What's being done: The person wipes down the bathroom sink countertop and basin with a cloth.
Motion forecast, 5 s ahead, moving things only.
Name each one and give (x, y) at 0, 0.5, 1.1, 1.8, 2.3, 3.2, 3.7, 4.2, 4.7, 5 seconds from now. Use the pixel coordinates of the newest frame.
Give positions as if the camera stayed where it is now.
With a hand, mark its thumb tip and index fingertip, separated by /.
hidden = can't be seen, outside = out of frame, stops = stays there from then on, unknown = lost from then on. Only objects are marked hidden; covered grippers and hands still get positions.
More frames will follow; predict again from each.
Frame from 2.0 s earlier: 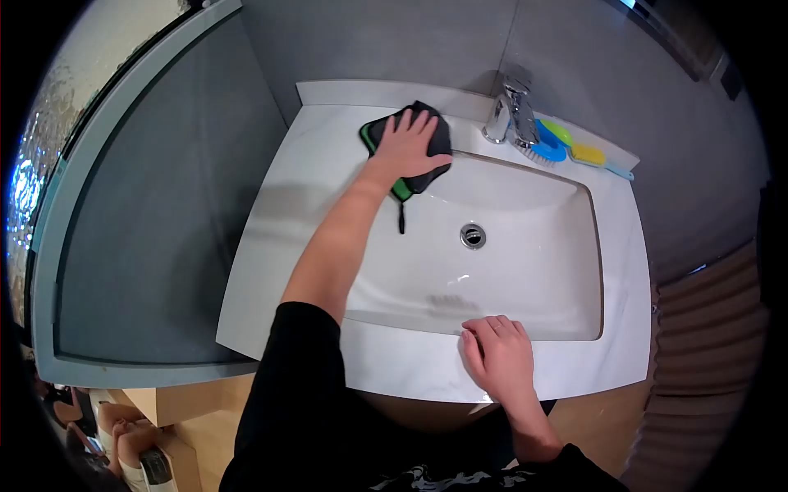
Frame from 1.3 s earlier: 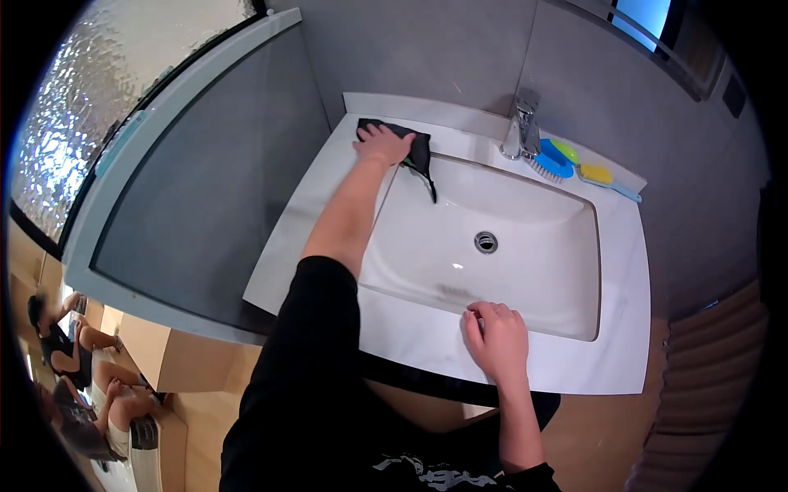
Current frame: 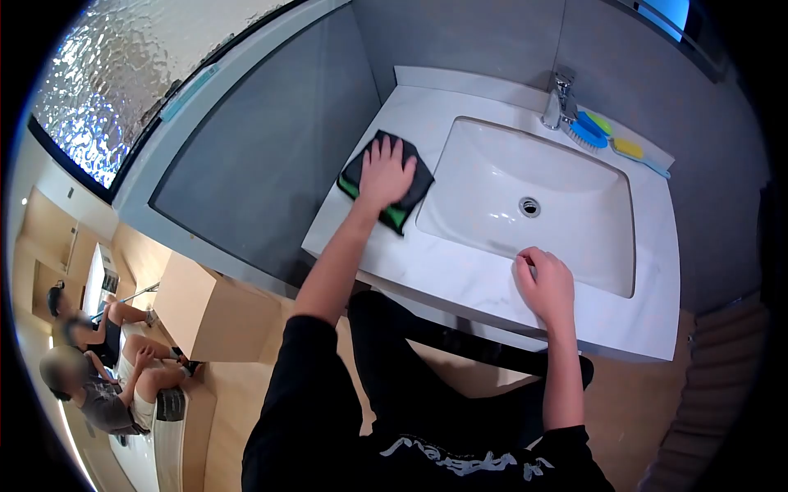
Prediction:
dark gray and green cloth: (387, 181) (363, 211) (348, 253) (436, 268) (476, 278) (488, 287) (519, 294) (625, 321) (608, 325) (638, 329)
left hand: (412, 160)/(396, 140) (384, 194)/(369, 169) (359, 253)/(343, 223) (469, 265)/(459, 228) (502, 282)/(497, 239) (475, 297)/(474, 265) (465, 263)/(451, 237) (476, 261)/(468, 239) (498, 272)/(500, 253) (500, 272)/(500, 249)
right hand: (522, 261)/(524, 260) (522, 261)/(524, 260) (523, 262)/(525, 261) (523, 263)/(525, 257) (518, 279)/(522, 273) (537, 263)/(539, 249) (486, 290)/(503, 255) (608, 309)/(632, 291) (574, 333)/(593, 302) (636, 334)/(652, 319)

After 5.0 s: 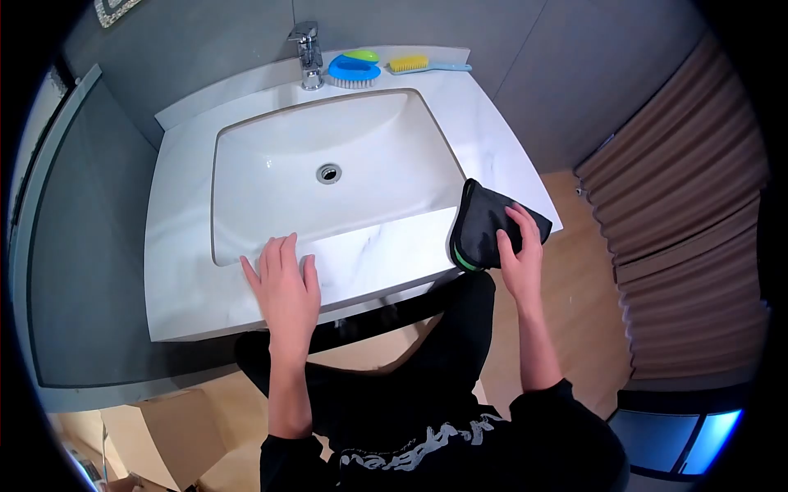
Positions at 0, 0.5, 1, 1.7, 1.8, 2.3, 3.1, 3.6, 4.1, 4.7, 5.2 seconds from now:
dark gray and green cloth: (497, 225) (503, 195) (502, 175) (492, 171) (477, 144) (459, 97) (507, 204) (509, 223) (470, 130) (462, 103) (479, 137)
left hand: (306, 261)/(293, 239) (408, 246)/(386, 215) stops
right hand: (497, 232)/(509, 207) (481, 189)/(507, 162) (475, 147)/(510, 138) (458, 151)/(491, 127) (445, 123)/(481, 105) (428, 77)/(470, 72) (466, 195)/(500, 156) (471, 216)/(513, 179) (431, 111)/(474, 97) (431, 82)/(470, 76) (442, 119)/(478, 104)

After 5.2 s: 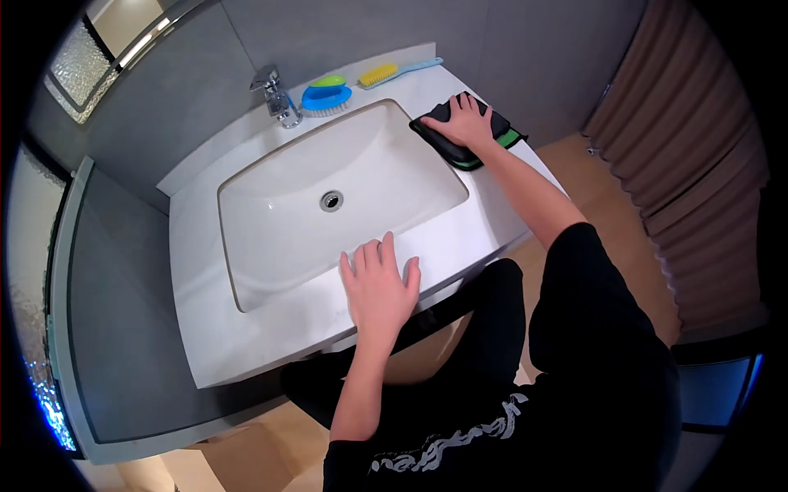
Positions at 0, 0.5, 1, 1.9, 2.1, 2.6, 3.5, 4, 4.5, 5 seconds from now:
dark gray and green cloth: (465, 130) (511, 222) (477, 141) (479, 129) (503, 159) (512, 221) (531, 201) (399, 274) (461, 250) (494, 227)
left hand: (410, 262)/(386, 236) (409, 265)/(384, 238) (409, 264)/(384, 236) (409, 264)/(389, 239) (408, 265)/(387, 239) (409, 265)/(386, 238) (410, 265)/(387, 238) (341, 258)/(340, 234) (354, 278)/(347, 258) (350, 277)/(345, 259)
right hand: (423, 122)/(457, 96) (483, 235)/(510, 187) (434, 130)/(469, 103) (450, 111)/(481, 95) (471, 138)/(501, 115) (483, 227)/(512, 184) (508, 185)/(532, 160) (345, 293)/(351, 246) (429, 279)/(431, 230) (471, 239)/(485, 206)

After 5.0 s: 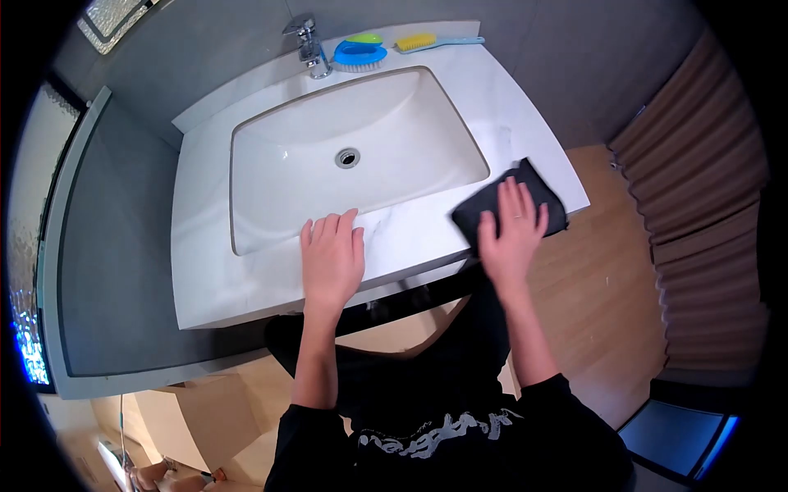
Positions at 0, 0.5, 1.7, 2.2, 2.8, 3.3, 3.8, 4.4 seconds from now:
dark gray and green cloth: (510, 209) (399, 237) (345, 268) (222, 308) (280, 274) (283, 281) (193, 297) (243, 298)
left hand: (355, 233)/(353, 214) (354, 240)/(342, 213) (397, 270)/(360, 224) (241, 303)/(208, 285) (328, 246)/(298, 224) (306, 275)/(279, 252) (197, 291)/(174, 282) (268, 294)/(236, 269)
right hand: (485, 216)/(505, 186) (421, 214)/(422, 187) (530, 153)/(544, 137) unknown

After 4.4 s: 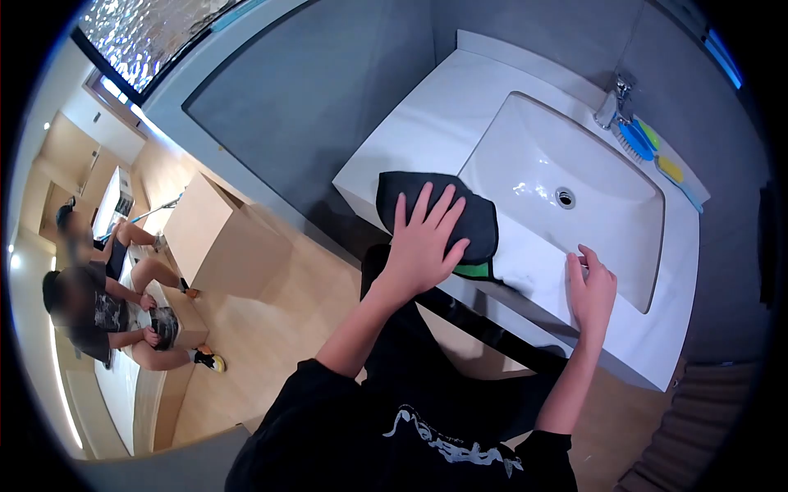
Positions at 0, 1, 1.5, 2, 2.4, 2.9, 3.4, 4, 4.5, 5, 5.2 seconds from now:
dark gray and green cloth: (438, 224) (437, 112) (409, 206) (410, 180) (437, 128) (457, 102) (472, 72) (462, 103) (408, 199) (404, 199) (395, 187)
left hand: (462, 242)/(458, 199) (462, 109)/(431, 86) (421, 227)/(409, 177) (444, 190)/(418, 140) (473, 132)/(440, 95) (491, 103)/(458, 75) (501, 70)/(469, 50) (494, 109)/(469, 79) (438, 216)/(419, 167) (432, 212)/(406, 170) (418, 184)/(392, 150)

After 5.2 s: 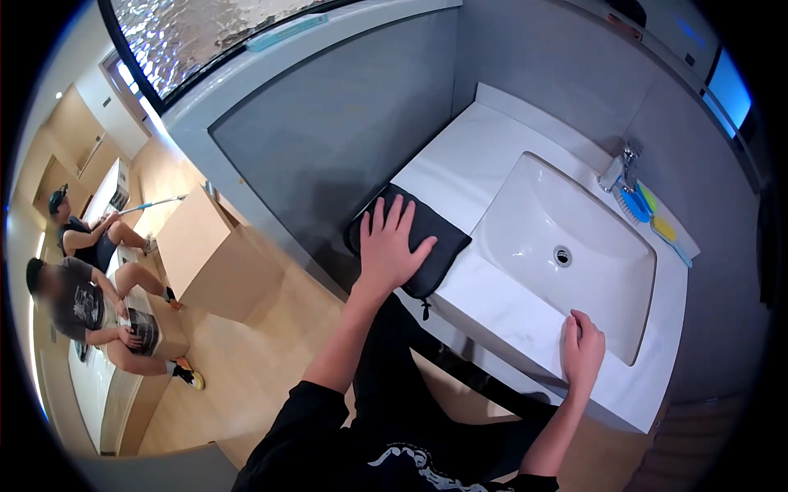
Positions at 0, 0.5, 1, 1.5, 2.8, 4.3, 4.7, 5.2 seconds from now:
dark gray and green cloth: (408, 240) (406, 207) (448, 169) (454, 187) (506, 140) (482, 137) (437, 199) (422, 267)
left hand: (431, 240)/(409, 203) (431, 190)/(400, 165) (470, 157)/(443, 135) (483, 185)/(465, 153) (535, 147)/(512, 121) (488, 133)/(472, 119) (435, 206)/(433, 175) (421, 288)/(418, 248)

